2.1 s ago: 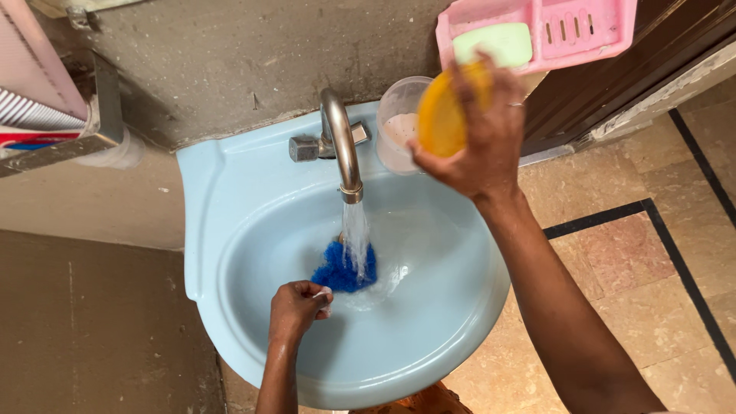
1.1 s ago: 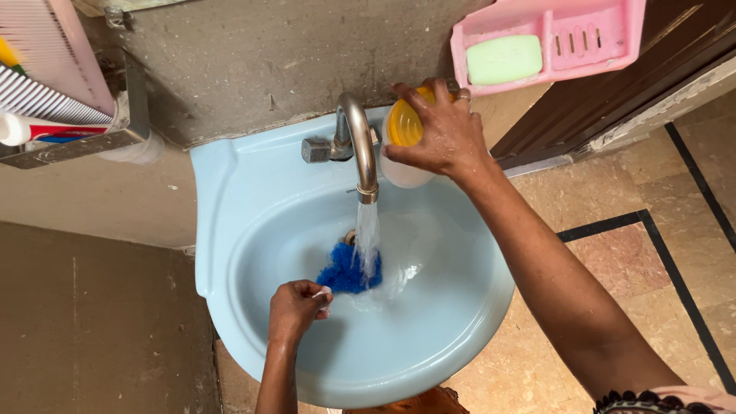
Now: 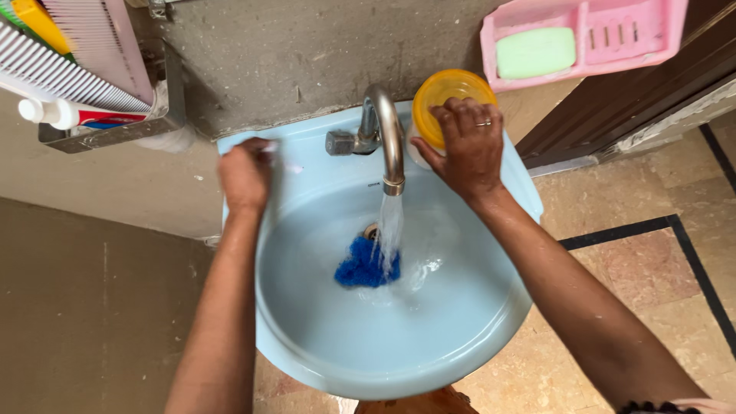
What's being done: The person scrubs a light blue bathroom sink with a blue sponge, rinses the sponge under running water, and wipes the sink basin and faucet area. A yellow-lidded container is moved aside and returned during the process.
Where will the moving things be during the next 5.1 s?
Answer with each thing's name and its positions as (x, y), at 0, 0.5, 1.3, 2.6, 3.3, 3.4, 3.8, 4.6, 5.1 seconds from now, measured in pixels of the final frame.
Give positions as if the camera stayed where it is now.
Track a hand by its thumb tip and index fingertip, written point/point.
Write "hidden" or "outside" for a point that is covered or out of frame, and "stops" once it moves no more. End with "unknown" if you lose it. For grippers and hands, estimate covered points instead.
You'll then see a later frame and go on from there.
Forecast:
blue scrubbing sponge: (367, 263) (367, 263) (302, 179) (306, 203) (284, 156) (301, 193) (362, 203) (442, 192) (278, 167)
left hand: (268, 154)/(268, 140) (328, 225)/(317, 189) (282, 204)/(291, 181) (315, 223)/(344, 198) (300, 183)/(291, 142) (313, 224)/(309, 181) (353, 217)/(378, 204) (429, 195)/(457, 184) (300, 190)/(270, 144)
right hand: (411, 142)/(436, 106) (433, 154)/(440, 118) (399, 213)/(396, 199) (404, 274)/(424, 231) (406, 275)/(426, 231) (406, 272)/(426, 229) (400, 271)/(421, 227) stops

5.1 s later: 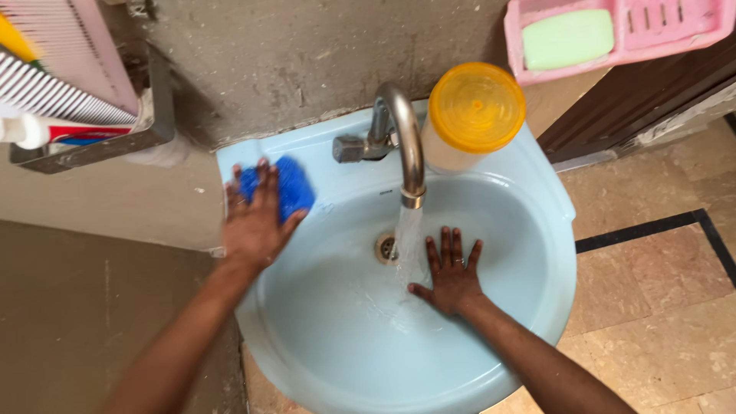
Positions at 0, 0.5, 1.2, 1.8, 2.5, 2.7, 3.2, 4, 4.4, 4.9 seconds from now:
blue scrubbing sponge: (279, 189) (256, 164) (257, 322) (314, 289) (319, 279) (404, 306) (403, 328) (382, 248) (435, 256) (464, 290)
left hand: (304, 210)/(270, 162) (274, 189)/(251, 149) (295, 336)/(267, 297) (310, 305)/(310, 267) (331, 300)/(332, 259) (427, 322)/(401, 286) (381, 302)/(376, 266) (382, 283)/(361, 246) (429, 310)/(402, 273) (357, 320)/(344, 281)
right hand: (411, 287)/(430, 239) (409, 287)/(429, 244) (409, 287)/(431, 238) (411, 291)/(431, 241) (413, 290)/(431, 239) (414, 280)/(428, 238) (375, 291)/(378, 281) (364, 284)/(359, 244) (409, 284)/(400, 261) (433, 328)/(425, 293)

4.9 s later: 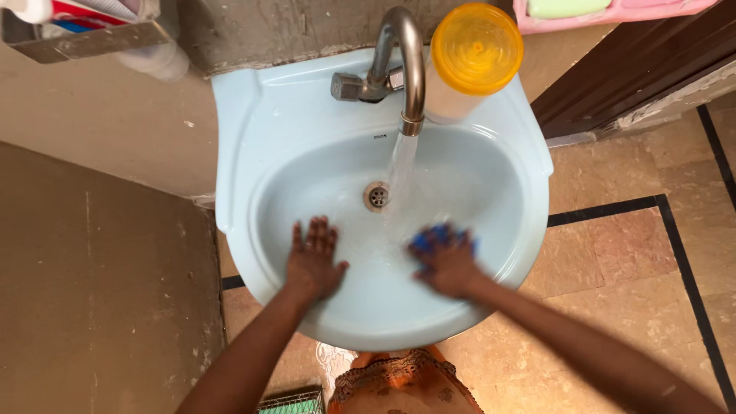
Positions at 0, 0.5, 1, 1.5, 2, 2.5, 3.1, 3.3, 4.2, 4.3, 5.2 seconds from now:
blue scrubbing sponge: (443, 241) (441, 196) (394, 235) (306, 128) (319, 117) (278, 144) (286, 152) (325, 116) (282, 114) (248, 155) (332, 204)
left hand: (344, 261)/(333, 227) (267, 239)/(282, 202) (278, 207)/(262, 164) (280, 195)/(263, 149) (281, 202)/(256, 145) (281, 199)/(249, 143) (287, 197)/(256, 142) (292, 190)/(259, 139) (254, 185)/(206, 156) (252, 183)/(207, 152) (281, 172)/(257, 140)
right hand: (412, 273)/(407, 245) (407, 219)/(411, 193) (411, 211)/(400, 203) (287, 138)/(308, 105) (292, 131)/(297, 100) (272, 164)/(266, 137) (278, 169)/(271, 141) (302, 130)/(310, 93) (267, 146)/(265, 113) (248, 189)/(242, 159) (318, 231)/(323, 198)

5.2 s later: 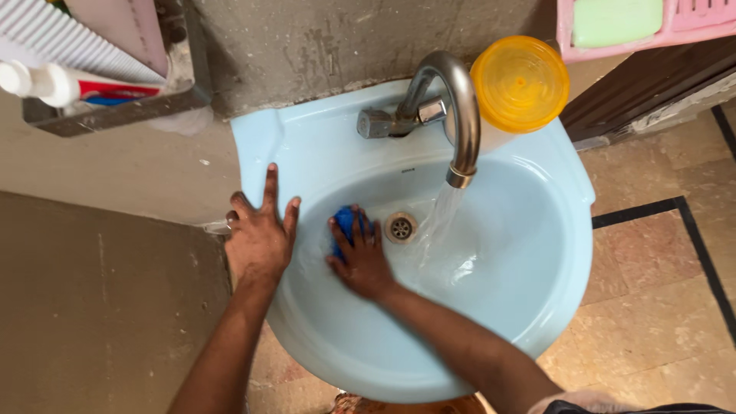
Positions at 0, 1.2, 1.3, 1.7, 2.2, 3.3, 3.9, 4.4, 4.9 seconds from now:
blue scrubbing sponge: (348, 229) (360, 176) (346, 214) (463, 212) (406, 254) (384, 312) (411, 266) (499, 270) (468, 257)
left hand: (296, 203)/(269, 169) (294, 205)/(266, 172) (295, 205)/(267, 173) (296, 203)/(267, 171) (296, 204)/(269, 171) (297, 204)/(268, 172) (320, 233)/(314, 199) (417, 212)/(422, 216) (418, 206)/(422, 214)
right hand: (335, 258)/(339, 223) (355, 211)/(349, 176) (351, 246)/(335, 213) (437, 241)/(445, 211) (397, 285)/(396, 252) (380, 338)/(375, 298) (396, 298)/(401, 262) (490, 277)/(494, 270) (450, 289)/(436, 258)

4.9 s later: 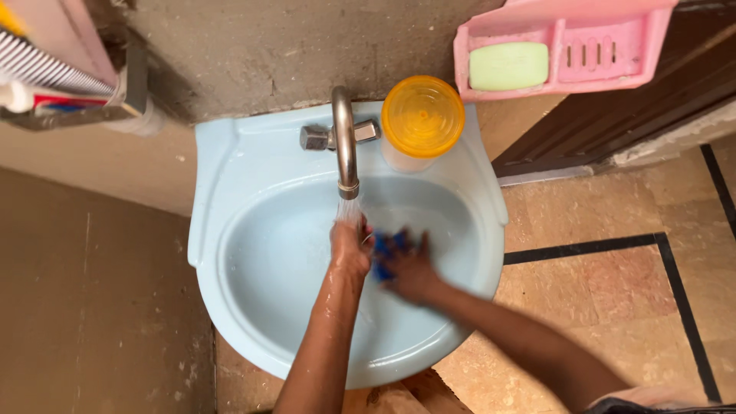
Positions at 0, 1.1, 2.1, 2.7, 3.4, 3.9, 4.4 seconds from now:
blue scrubbing sponge: (390, 254) hidden (331, 235) (316, 228) stops
left hand: (356, 205)/(359, 213) (333, 196)/(344, 187) (326, 237)/(319, 233) (345, 227)/(354, 218) (287, 169)/(288, 152) (336, 212)/(346, 215) (347, 232)/(356, 232)
right hand: (385, 284)/(379, 255) (358, 289)/(357, 274) (335, 234)/(332, 240) (361, 208)/(348, 212) (326, 150)/(315, 139) (371, 201)/(358, 206) (386, 221)/(368, 222)

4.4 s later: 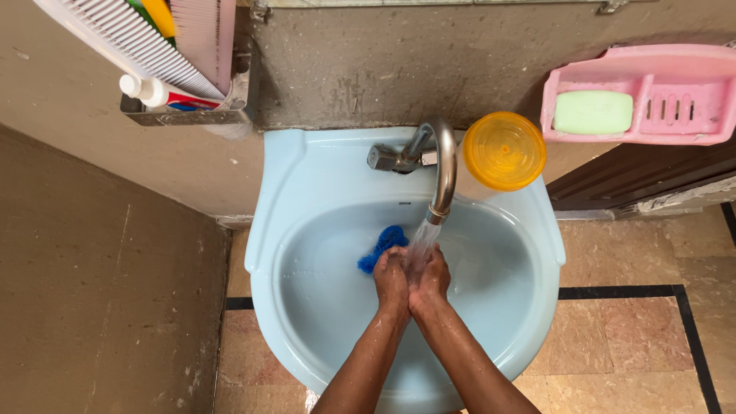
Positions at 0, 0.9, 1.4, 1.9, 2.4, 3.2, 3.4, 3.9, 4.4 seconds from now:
blue scrubbing sponge: (383, 247) (384, 248) (375, 144) (367, 142) (374, 151) (356, 160) (367, 161) (362, 169) (299, 201)
left hand: (396, 252)/(405, 253) (371, 258)/(383, 246) (375, 140)/(368, 117) (355, 140)/(377, 132) (351, 145)/(377, 145) (332, 162)/(356, 147) (339, 163)/(362, 148) (335, 178)/(349, 154) (315, 223)/(285, 192)
right hand: (437, 247)/(418, 245) (400, 235)/(399, 226) (392, 284)/(417, 262) (385, 282)/(414, 264) (378, 283)/(414, 248) (376, 282)/(415, 244) (375, 283)/(413, 245) (372, 281)/(412, 245) (405, 259)/(406, 259)

